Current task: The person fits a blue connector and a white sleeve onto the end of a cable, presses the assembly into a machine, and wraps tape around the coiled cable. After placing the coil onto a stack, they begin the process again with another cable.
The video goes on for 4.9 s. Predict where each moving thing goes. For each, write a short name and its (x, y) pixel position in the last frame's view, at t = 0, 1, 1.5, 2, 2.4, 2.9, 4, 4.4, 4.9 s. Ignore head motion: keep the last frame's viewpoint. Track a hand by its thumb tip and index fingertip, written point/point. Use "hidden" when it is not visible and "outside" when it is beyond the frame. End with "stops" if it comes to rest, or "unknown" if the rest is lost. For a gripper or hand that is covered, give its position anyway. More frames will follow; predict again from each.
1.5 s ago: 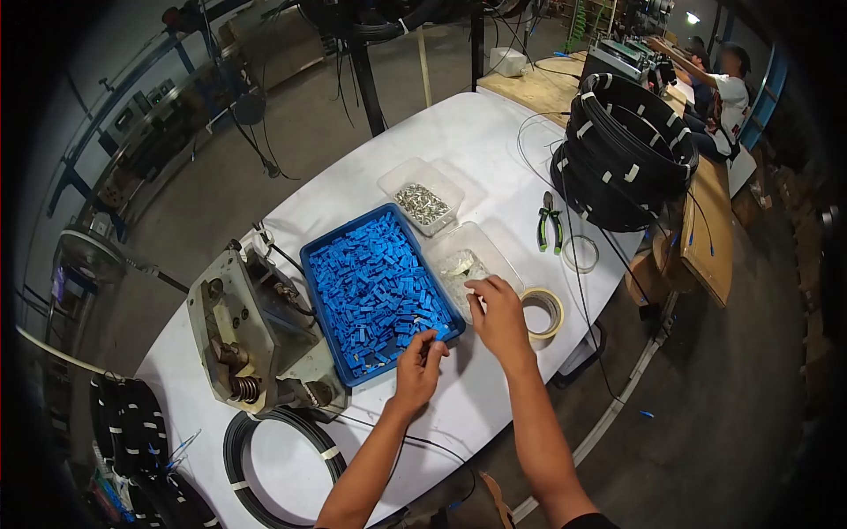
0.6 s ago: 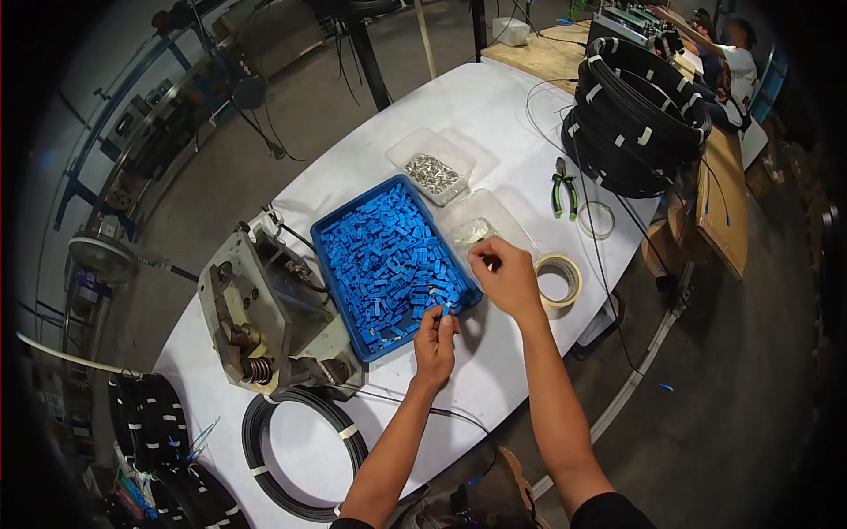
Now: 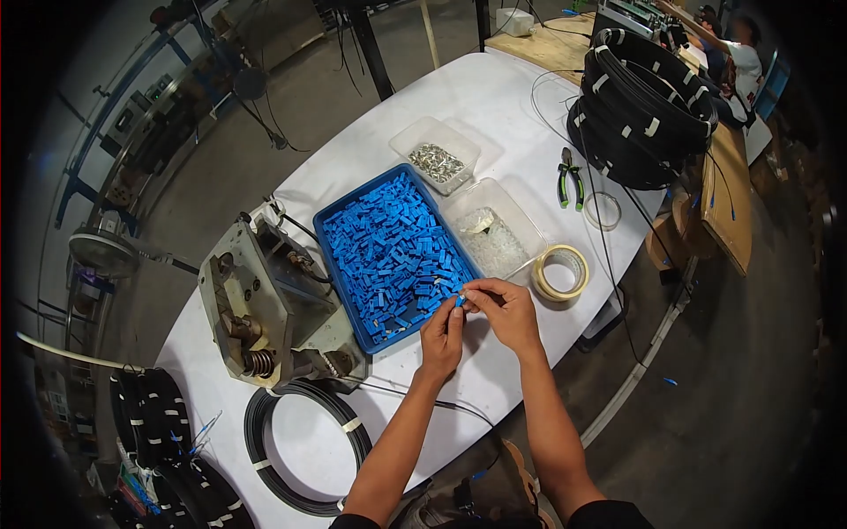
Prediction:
blue connector: (459, 300) (460, 303) (462, 306) (459, 306) (468, 308) (462, 322) (406, 360) (416, 354) (429, 345)
small white sleeve: (463, 292) (464, 294) (469, 297) (467, 294) (473, 297) (480, 302) (414, 342) hidden hidden
left hand: (458, 311)/(461, 297) (457, 312)/(458, 297) (460, 315)/(460, 299) (460, 313)/(462, 304) (467, 316)/(469, 301) (458, 329)/(460, 313) (384, 414)/(384, 400) (298, 451)/(279, 439) (274, 474)/(258, 462)
right hand: (469, 294)/(464, 286) (469, 306)/(467, 296) (467, 314)/(471, 293) (469, 314)/(471, 295) (476, 310)/(480, 293) (476, 308)/(483, 293) (420, 365)/(418, 344) (346, 420)/(352, 382) (337, 425)/(349, 396)

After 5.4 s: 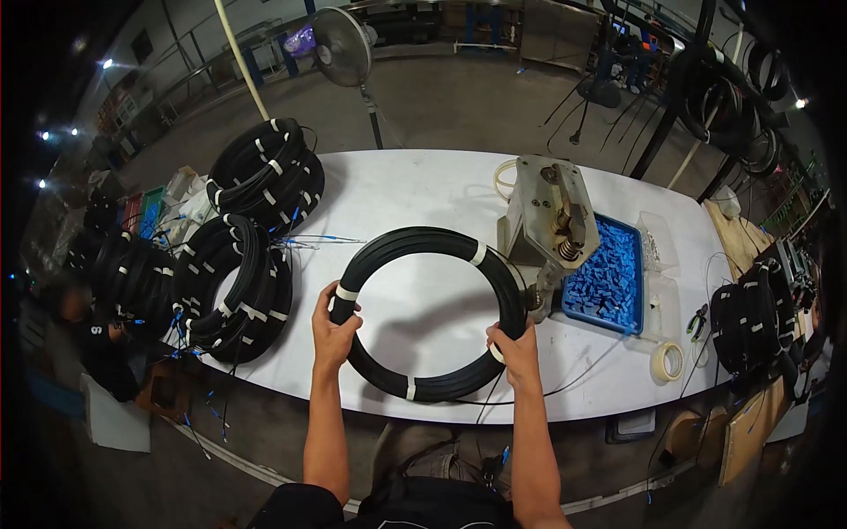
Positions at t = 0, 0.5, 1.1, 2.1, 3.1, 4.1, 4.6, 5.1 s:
coiled black cable: (429, 313) (410, 328) (399, 323) (385, 320) (428, 319) (442, 314) (444, 313) (434, 318)
blue connector: hidden hidden (556, 28) (567, 359) hidden hidden hidden hidden
left hand: (358, 319)/(342, 283) (364, 312)/(348, 254) (372, 293)/(371, 252) (346, 291)/(343, 255) (391, 298)/(394, 256) (392, 291)/(380, 260) (397, 291)/(386, 257) (392, 313)/(363, 266)
right hand: (491, 332)/(503, 319) (464, 312)/(461, 276) (459, 329)/(462, 289) (428, 341)/(463, 290) (480, 309)/(465, 254) (498, 307)/(517, 269) (508, 315)/(523, 273) (508, 320)/(509, 279)

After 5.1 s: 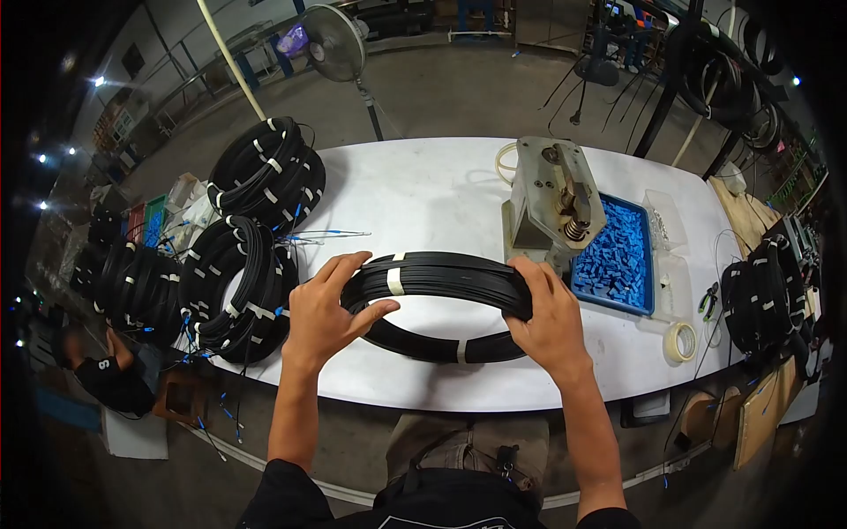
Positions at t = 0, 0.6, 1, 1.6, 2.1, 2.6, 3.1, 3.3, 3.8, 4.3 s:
coiled black cable: (439, 305) (431, 311) (445, 302) (451, 302) (437, 311) (427, 308) (435, 300) (442, 299) (448, 304) (474, 309)
left hand: (396, 303)/(365, 257) (408, 280)/(371, 247) (437, 313)/(403, 245) (414, 293)/(406, 250) (405, 303)/(380, 260) (397, 299)/(365, 240) (396, 265)/(292, 179) (417, 271)/(306, 191) (427, 275)/(430, 242) (434, 287)/(448, 247)
right hand: (515, 305)/(514, 262) (502, 305)/(498, 263) (508, 300)/(521, 264) (504, 316)/(546, 245) (495, 315)/(526, 272) (517, 313)/(516, 269) (514, 285)/(507, 240) (516, 284)/(511, 242) (524, 291)/(518, 245) (530, 299)/(539, 258)

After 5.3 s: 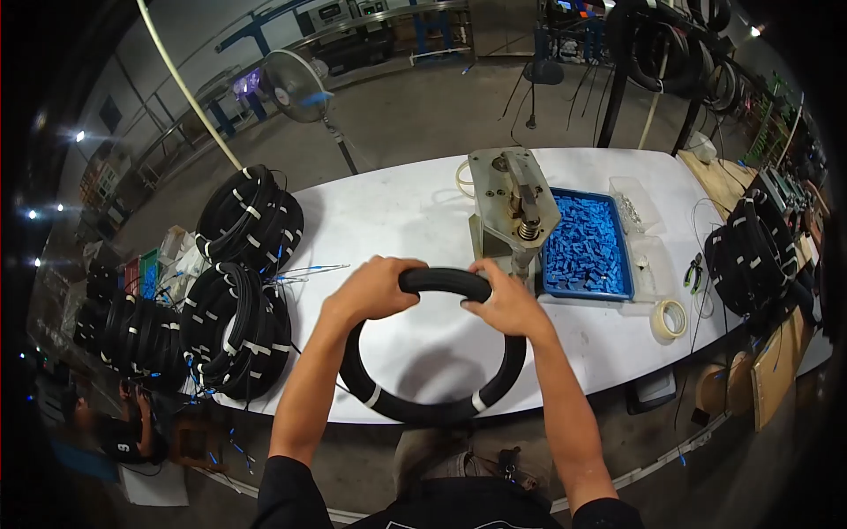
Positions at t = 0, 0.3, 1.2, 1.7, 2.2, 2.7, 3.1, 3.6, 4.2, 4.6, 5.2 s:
coiled black cable: (434, 346) (439, 369) (435, 362) (440, 362) (447, 351) stops
roll of masking tape: (670, 317) (670, 317) (670, 317) (670, 317) (670, 317) (670, 317) (670, 317) (672, 318) (667, 314) (609, 295) (477, 315)
left hand: (409, 297)/(423, 270) (422, 317)/(426, 304) (420, 310)/(419, 290) (441, 308)/(433, 293) (458, 301)/(453, 278) (462, 303)/(460, 273) (528, 295)/(528, 290) (644, 312)/(644, 307) (644, 314)/(646, 295) (586, 294)/(585, 291) (429, 325)/(426, 323)
right hand: (469, 307)/(475, 276) (462, 322)/(469, 300) (465, 311)/(474, 294) (482, 321)/(497, 311) (493, 318)/(511, 306) (493, 314)/(509, 303) (574, 309)/(572, 312) (669, 329)/(676, 326) (665, 330)/(669, 325) (610, 314)/(612, 307) (457, 333)/(466, 330)

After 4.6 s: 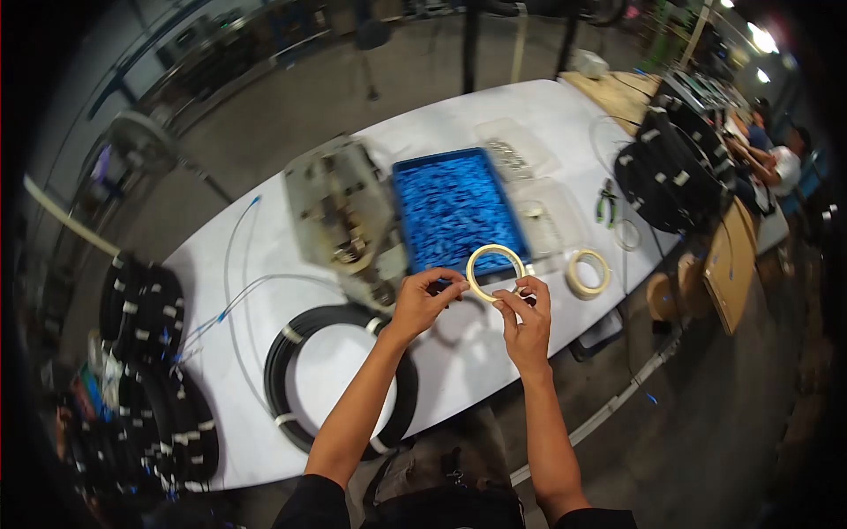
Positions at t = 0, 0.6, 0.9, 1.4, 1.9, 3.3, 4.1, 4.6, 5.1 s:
coiled black cable: (341, 382) (341, 382) (341, 382) (341, 382) (350, 385) (286, 366) (291, 392) (298, 387) (301, 386)
roll of masking tape: (496, 274) (351, 343) (368, 353) (366, 352) (366, 350) (292, 369) (307, 426) (311, 433) (314, 413)
left hand: (461, 287)/(461, 281) (303, 373)/(301, 370) (307, 375)/(304, 372) (308, 361)/(301, 356) (343, 328)/(342, 288) (234, 343)/(231, 313) (265, 425)/(260, 383) (259, 407)/(259, 373) (255, 402)/(257, 368)
right hand: (497, 304)/(498, 295) (333, 373)/(340, 367) (335, 374)/(331, 351) (333, 367)/(338, 365) (336, 345)/(333, 341) (271, 358)/(265, 349) (274, 397)/(304, 392) (285, 430)/(297, 420) (307, 423)/(314, 402)

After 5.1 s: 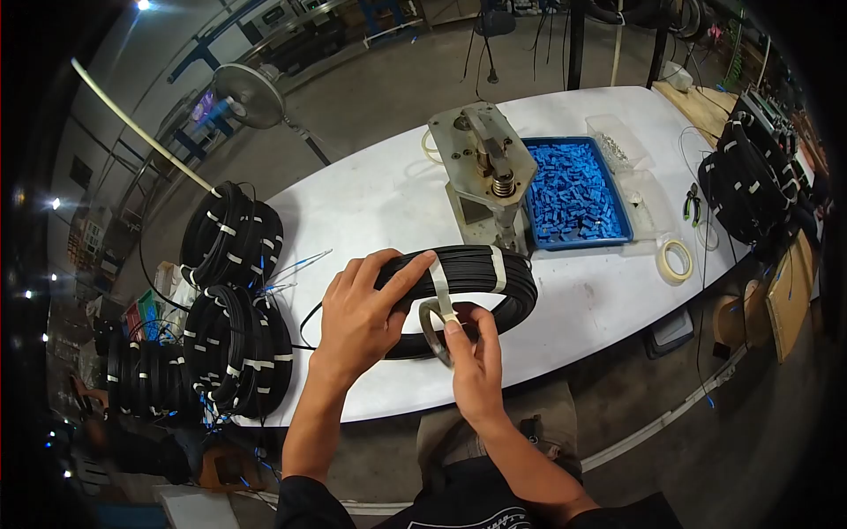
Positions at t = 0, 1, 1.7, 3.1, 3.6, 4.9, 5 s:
coiled black cable: (437, 302) (421, 301) (421, 310) (398, 296) (410, 293) (423, 288) (424, 289)
roll of masking tape: (443, 331) (387, 223) (398, 216) (423, 313) (429, 305) (448, 305) (450, 303)
left hand: (399, 300)/(426, 256) (397, 305)/(408, 262) (401, 317)/(419, 276) (393, 284)/(409, 230) (397, 277)/(418, 224) (414, 273)/(425, 224) (430, 265)/(429, 224)
right hand: (449, 329)/(454, 313) (414, 252)/(414, 208) (393, 249)/(385, 226) (423, 366)/(420, 335) (424, 285)/(433, 277) (437, 271)/(428, 283) (442, 270)/(431, 275)

